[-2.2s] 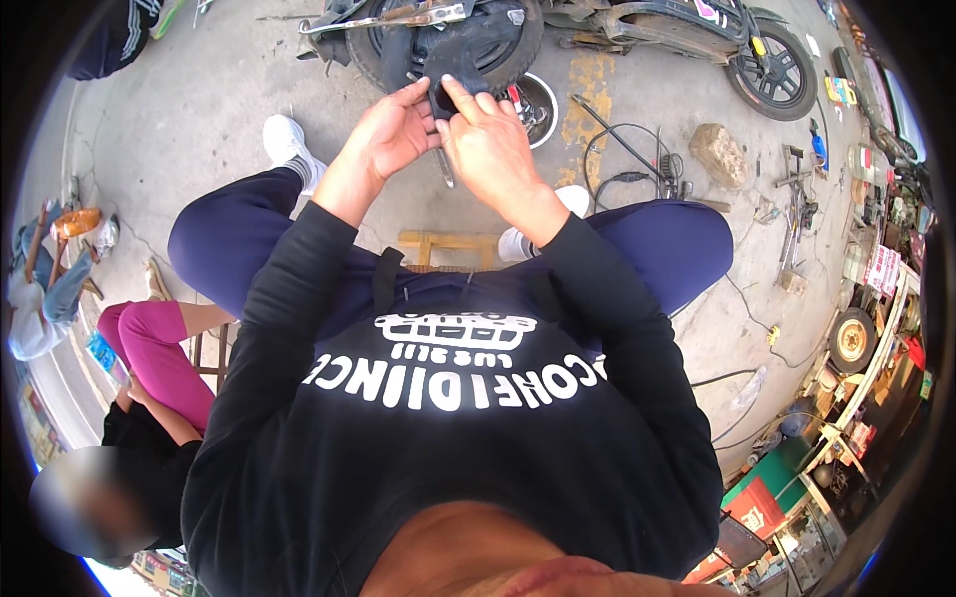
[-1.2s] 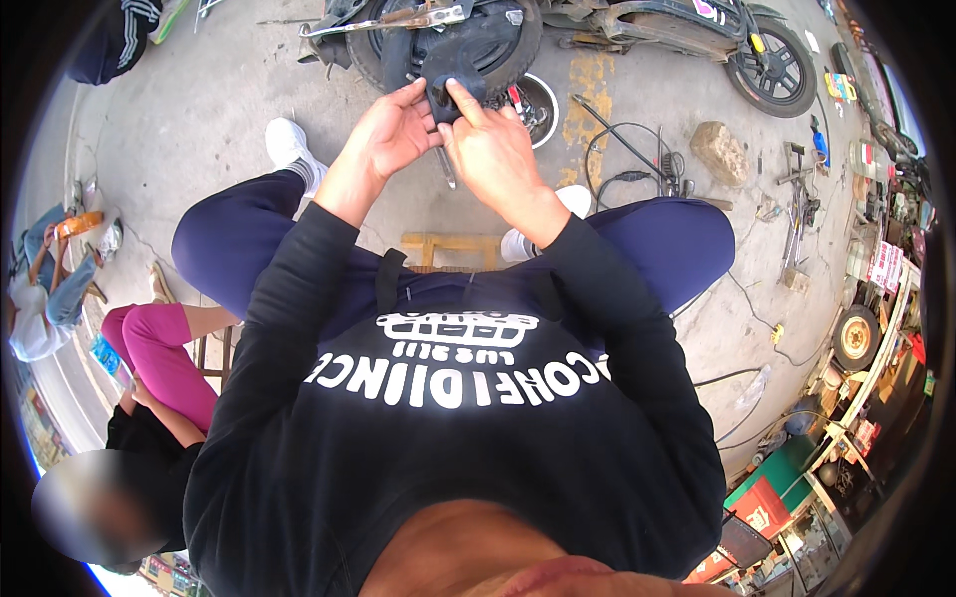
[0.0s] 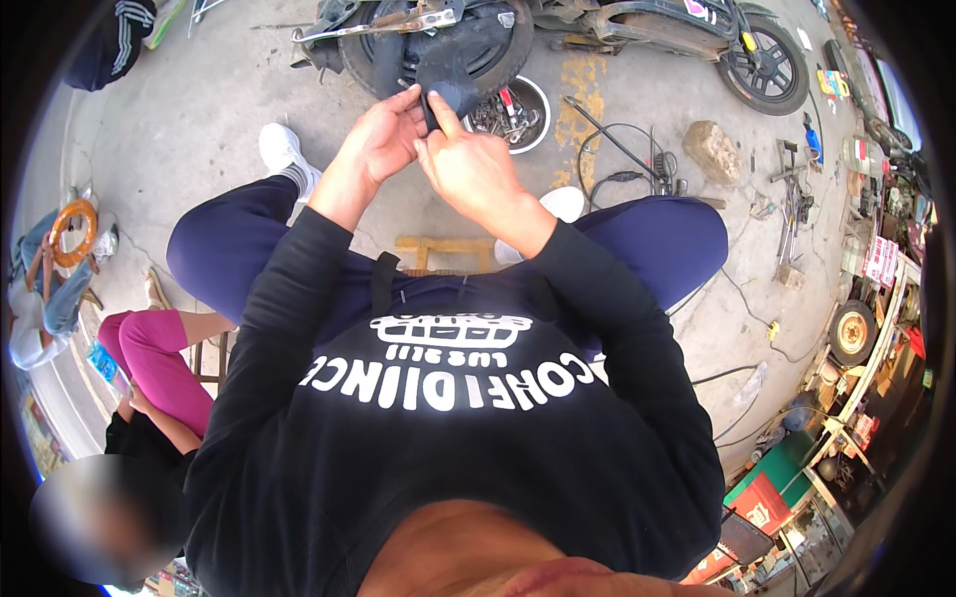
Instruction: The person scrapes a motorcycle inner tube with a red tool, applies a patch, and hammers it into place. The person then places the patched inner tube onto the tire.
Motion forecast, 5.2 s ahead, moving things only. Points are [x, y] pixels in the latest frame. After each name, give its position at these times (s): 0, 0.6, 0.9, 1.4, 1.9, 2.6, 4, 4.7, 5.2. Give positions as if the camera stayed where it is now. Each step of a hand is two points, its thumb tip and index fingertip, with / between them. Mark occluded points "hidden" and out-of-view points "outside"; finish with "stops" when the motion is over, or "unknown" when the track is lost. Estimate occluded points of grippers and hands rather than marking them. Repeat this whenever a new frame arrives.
left hand: [415, 83]/[442, 86] [414, 81]/[439, 84] [412, 86]/[439, 88] [409, 80]/[437, 80] [403, 74]/[441, 81] [387, 63]/[438, 74] stops

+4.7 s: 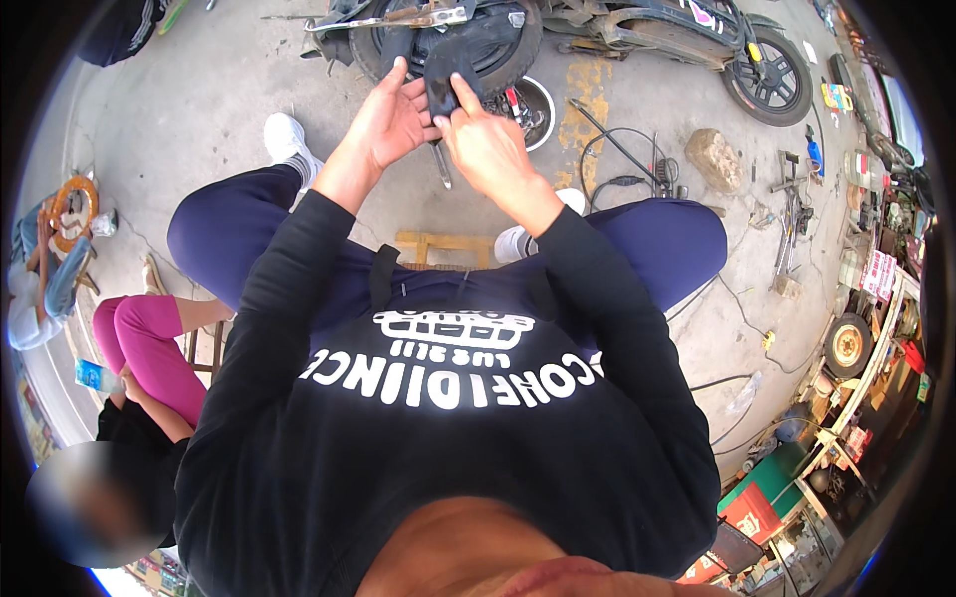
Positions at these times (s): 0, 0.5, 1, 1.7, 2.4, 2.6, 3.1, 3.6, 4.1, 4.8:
black rubber inner tube: [451, 60] [452, 61] [450, 61] [446, 57] [446, 38] [446, 37] [452, 42] [469, 45] [465, 83] outside
left hand: [402, 58]/[449, 75] [400, 58]/[447, 74] [393, 56]/[445, 74] [412, 79]/[439, 82] [388, 67]/[444, 85] [390, 67]/[447, 83] [383, 66]/[443, 82] [389, 60]/[433, 86] [431, 137]/[426, 117] [367, 44]/[360, 49]
right hand: [433, 129]/[457, 134] [435, 131]/[458, 135] [436, 130]/[459, 134] [433, 134]/[457, 142] [420, 144]/[447, 151] [430, 134]/[456, 142] [426, 154]/[451, 156] [497, 65]/[495, 52] [487, 64]/[489, 50] outside

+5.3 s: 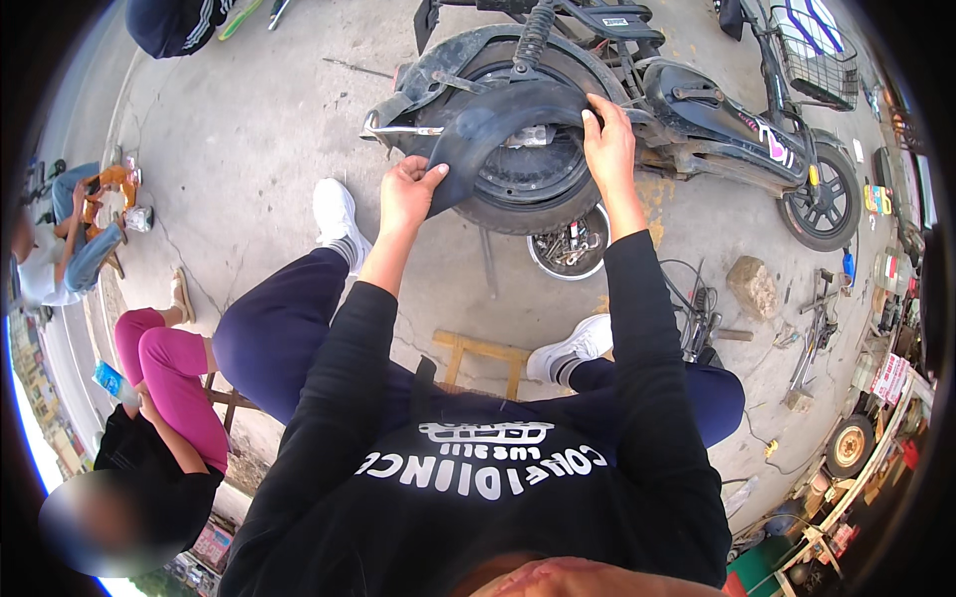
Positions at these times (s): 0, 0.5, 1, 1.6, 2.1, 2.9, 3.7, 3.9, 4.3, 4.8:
black rubber inner tube: [485, 119] [467, 106] [463, 133] stops
small tire patch: hidden hidden hidden hidden [578, 243] [548, 290] [555, 292] [554, 298] [559, 298] [548, 291]
left hand: [445, 167]/[439, 171] [437, 150]/[432, 153] [406, 136]/[393, 127] [476, 252]/[480, 243] [494, 239]/[496, 235] [535, 282]/[533, 281] [560, 298]/[555, 285] [556, 301]/[557, 284] [553, 311]/[563, 280] [540, 301]/[557, 280]
right hand: [586, 113]/[591, 99] [567, 86]/[567, 76] [610, 229]/[609, 225] [581, 237]/[582, 235] [579, 240]/[586, 240] [564, 298]/[575, 282] [550, 305]/[562, 277] [562, 307]/[567, 279] [567, 299]/[566, 279] [566, 296]/[556, 280]

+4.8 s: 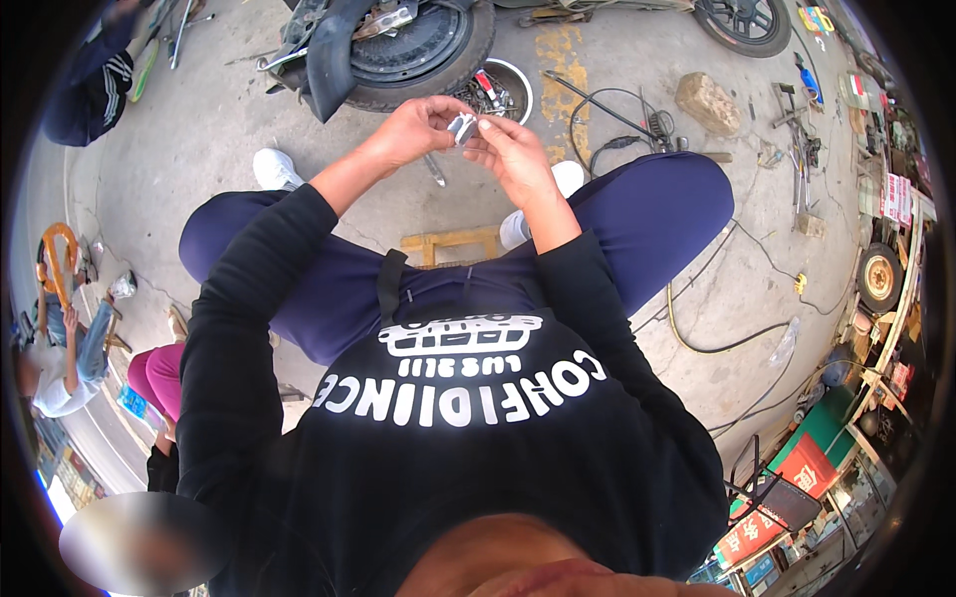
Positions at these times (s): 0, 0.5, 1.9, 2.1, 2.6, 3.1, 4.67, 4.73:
small tire patch: [463, 128] [448, 129] [446, 130] [439, 122] [438, 129] [433, 143] [446, 122] [447, 120]
left hand: [457, 139]/[468, 116] [453, 124]/[448, 114] [444, 117]/[451, 121] [431, 108]/[436, 108] [439, 125]/[439, 118] [444, 140]/[444, 137] [439, 107]/[446, 114] [441, 110]/[444, 115]
right hand: [480, 124]/[468, 118] [478, 120]/[467, 116] [470, 133]/[468, 128] [453, 143]/[456, 139] [459, 131]/[454, 128] [448, 143]/[451, 144] [461, 123]/[460, 100] [466, 119]/[463, 103]

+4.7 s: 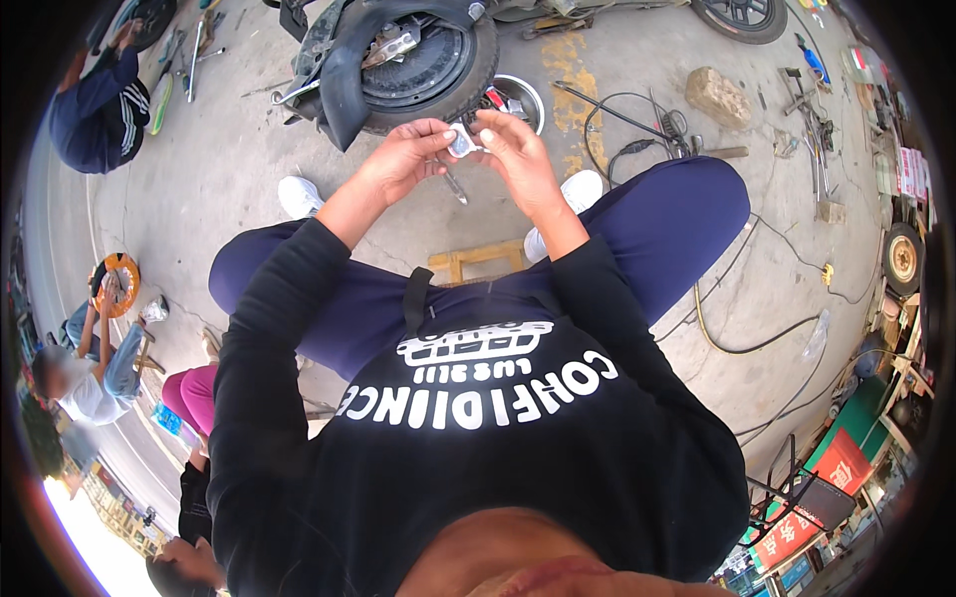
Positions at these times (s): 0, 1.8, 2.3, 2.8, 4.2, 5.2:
metal bowl of small parts: [509, 107] [716, 273] [643, 326] hidden hidden hidden
small tire patch: [460, 142] [374, 154] [406, 144] [440, 129] [436, 130] [441, 136]
left hand: [453, 133]/[457, 137] [368, 153]/[372, 149] [394, 147]/[396, 144] [428, 132]/[430, 132] [408, 132]/[429, 131] [419, 142]/[435, 139]
right hand: [477, 139]/[474, 124] [697, 288]/[693, 290] [639, 307]/[629, 297] [655, 92]/[627, 82] [444, 114]/[440, 127] [444, 121]/[441, 132]

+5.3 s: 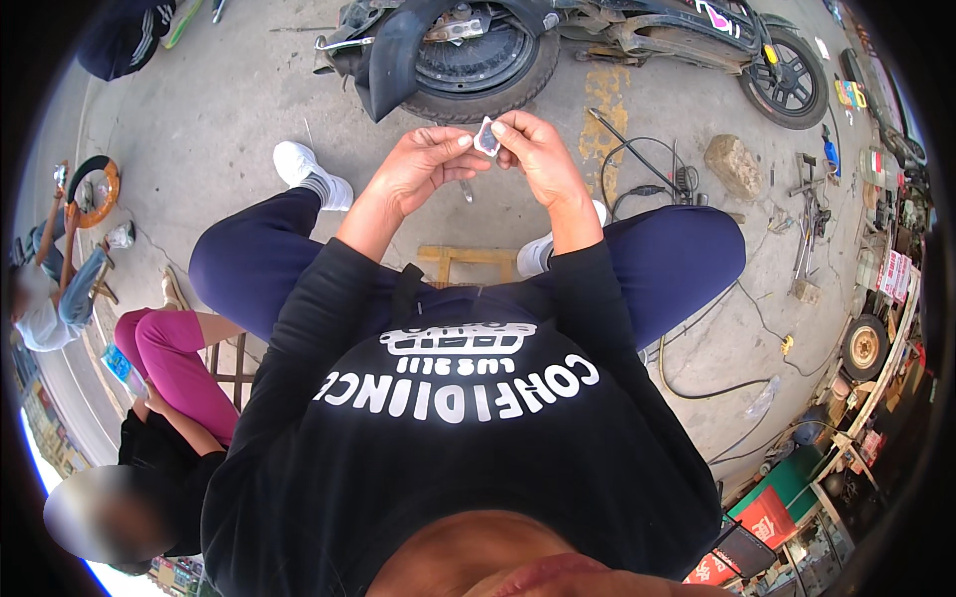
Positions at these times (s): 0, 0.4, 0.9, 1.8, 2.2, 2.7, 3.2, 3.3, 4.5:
small tire patch: [487, 137] [487, 137] [486, 141] [468, 127] [474, 132] [472, 131] [471, 123] [473, 125] [478, 135]
right hand: [495, 124]/[488, 133] [492, 124]/[487, 134] [491, 128]/[486, 136] [476, 140]/[480, 132] [484, 136]/[479, 140] [486, 131]/[477, 135] [473, 134]/[471, 133] [479, 133]/[476, 131] [494, 130]/[483, 134]

